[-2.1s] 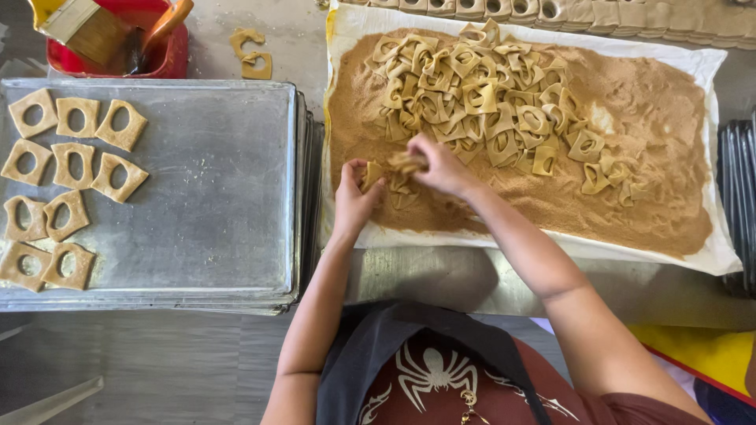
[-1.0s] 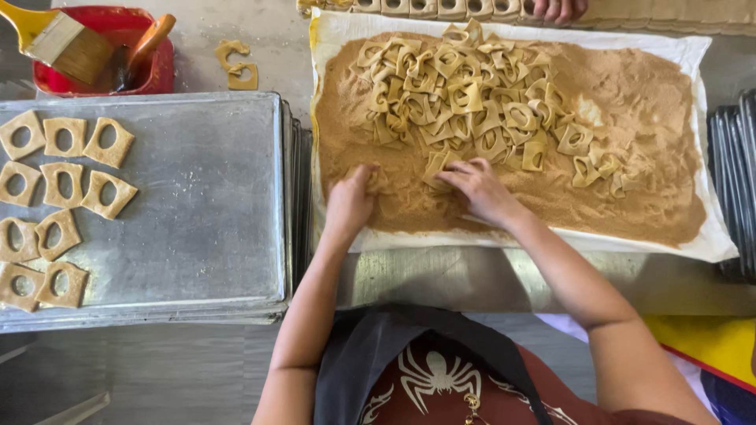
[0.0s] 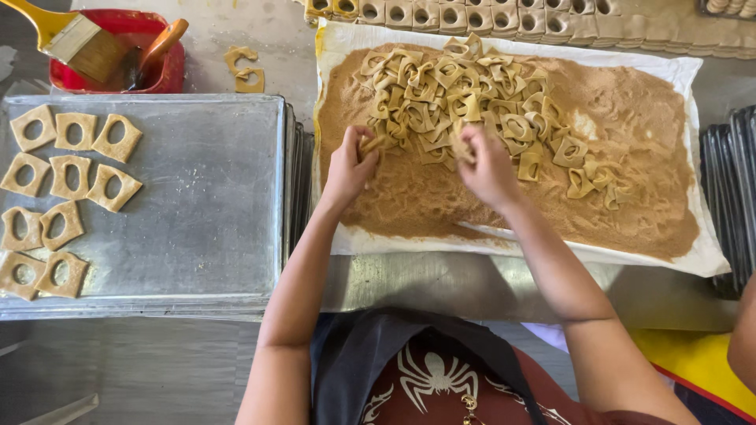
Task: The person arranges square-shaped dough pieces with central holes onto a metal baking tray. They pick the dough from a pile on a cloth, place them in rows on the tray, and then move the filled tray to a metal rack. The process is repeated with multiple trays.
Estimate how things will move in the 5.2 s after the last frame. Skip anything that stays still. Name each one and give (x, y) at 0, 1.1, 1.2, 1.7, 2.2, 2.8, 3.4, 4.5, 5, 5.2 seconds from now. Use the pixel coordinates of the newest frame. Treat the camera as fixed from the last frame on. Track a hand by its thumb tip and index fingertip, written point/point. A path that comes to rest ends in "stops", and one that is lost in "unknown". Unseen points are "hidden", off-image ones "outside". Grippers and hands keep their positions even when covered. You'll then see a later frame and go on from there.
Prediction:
handful of square dough pieces: (371, 144) (145, 174) (148, 182) (167, 166) (85, 181) (73, 245) (78, 299) (96, 282) (87, 287) (69, 290)
handful of square dough pieces: (464, 142) (217, 169) (195, 166) (191, 147) (234, 152) (248, 205) (154, 248) hidden hidden hidden
left hand: (371, 151)/(368, 141) (127, 175)/(144, 148) (136, 184)/(148, 150) (151, 162)/(158, 142) (76, 193)/(73, 177) (59, 247)/(65, 230) (70, 286)/(77, 269) (94, 276)/(99, 247) (87, 263)/(88, 252) (86, 259)/(89, 247)
right hand: (454, 153)/(456, 143) (242, 170)/(214, 151) (209, 162)/(184, 145) (194, 146)/(180, 141) (249, 152)/(231, 143) (248, 196)/(242, 182) (156, 236)/(155, 218) (110, 283)/(123, 260) (119, 296)/(98, 275) (123, 292)/(109, 286)

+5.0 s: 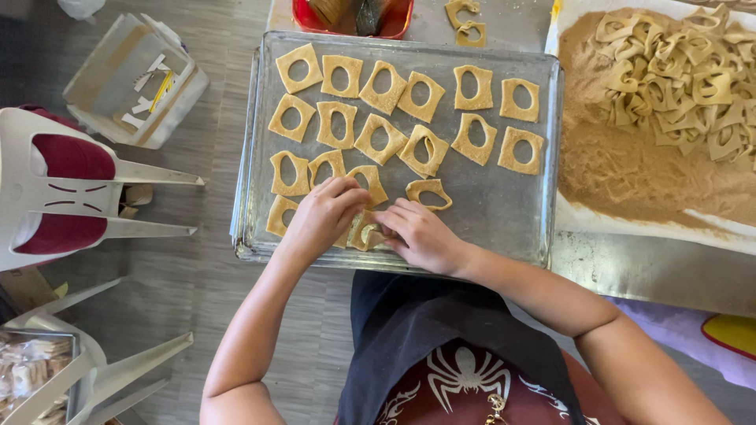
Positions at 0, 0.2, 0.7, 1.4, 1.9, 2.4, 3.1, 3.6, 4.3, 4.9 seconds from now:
handful of square dough pieces: (360, 230) (343, 230) hidden hidden hidden hidden hidden hidden hidden hidden
square dough piece with hole: hidden hidden (426, 150) (433, 245) (436, 220) stops
left hand: (363, 206)/(367, 195) (358, 202)/(366, 190) (393, 232)/(396, 207) (414, 188)/(411, 169) (403, 151)/(403, 129) (424, 237)/(418, 222) (426, 228)/(426, 220) (391, 164)/(392, 149) (466, 164)/(466, 132) (621, 116)/(623, 103)
right hand: (386, 243)/(372, 219) (388, 239)/(378, 231) (444, 158)/(445, 148) (439, 237)/(447, 223) (448, 169)/(430, 147) (439, 213)/(427, 194) (415, 174)/(419, 165) (438, 192)/(434, 184) (587, 124)/(590, 105) (654, 119)/(651, 111)

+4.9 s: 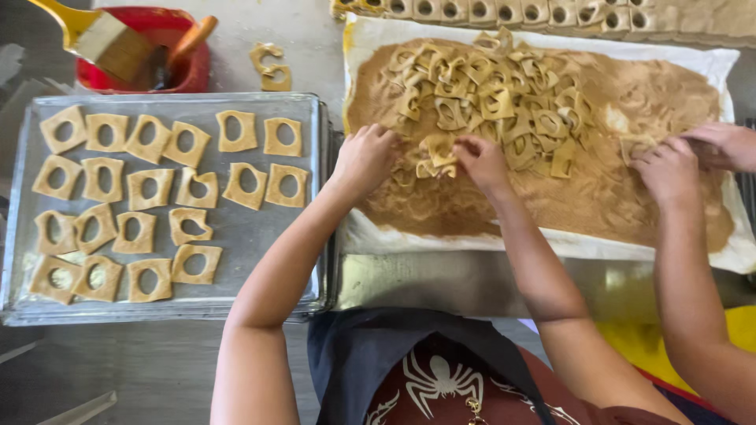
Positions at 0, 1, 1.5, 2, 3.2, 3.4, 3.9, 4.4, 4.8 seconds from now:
square dough piece with hole: hidden hidden (417, 182) (372, 204) (266, 225) (247, 229) stops
square dough piece with hole: hidden hidden (481, 201) (440, 181) (294, 230) stops
square dough piece with hole: hidden hidden hidden hidden hidden hidden (479, 174) (465, 180) (463, 180)
left hand: (395, 152)/(397, 140) (395, 183)/(400, 164) (407, 190)/(413, 181) (377, 194)/(378, 187) (284, 234)/(283, 219) (340, 203)/(344, 193) (406, 161)/(408, 152) (386, 184)/(386, 187) (381, 184)/(380, 183)
right hand: (454, 146)/(456, 138) (478, 197)/(485, 186) (476, 208)/(478, 202) (443, 181)/(446, 174) (404, 180)/(421, 169) (416, 170)/(422, 164) (500, 170)/(504, 164) (463, 194)/(467, 186) (463, 185)/(463, 180)

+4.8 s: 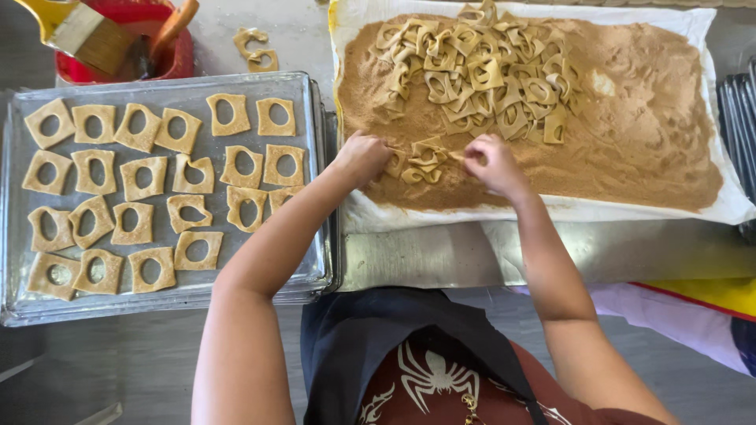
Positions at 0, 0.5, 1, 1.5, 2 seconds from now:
metal baking tray: (163, 195) (163, 195) (163, 195) (163, 195) (181, 215)
square dough piece with hole: (392, 158) (319, 167) (275, 258) (279, 265) (279, 265)
square dough piece with hole: (462, 157) (368, 186) (304, 255) (317, 255) (317, 255)
left hand: (380, 165)/(379, 164) (284, 194)/(283, 191) (236, 289)/(233, 277) (68, 255)/(35, 249) outside/(1, 284)
right hand: (463, 161)/(463, 156) (374, 210)/(371, 189) (290, 249)/(288, 238) (322, 183)/(326, 161) (321, 143)/(330, 152)

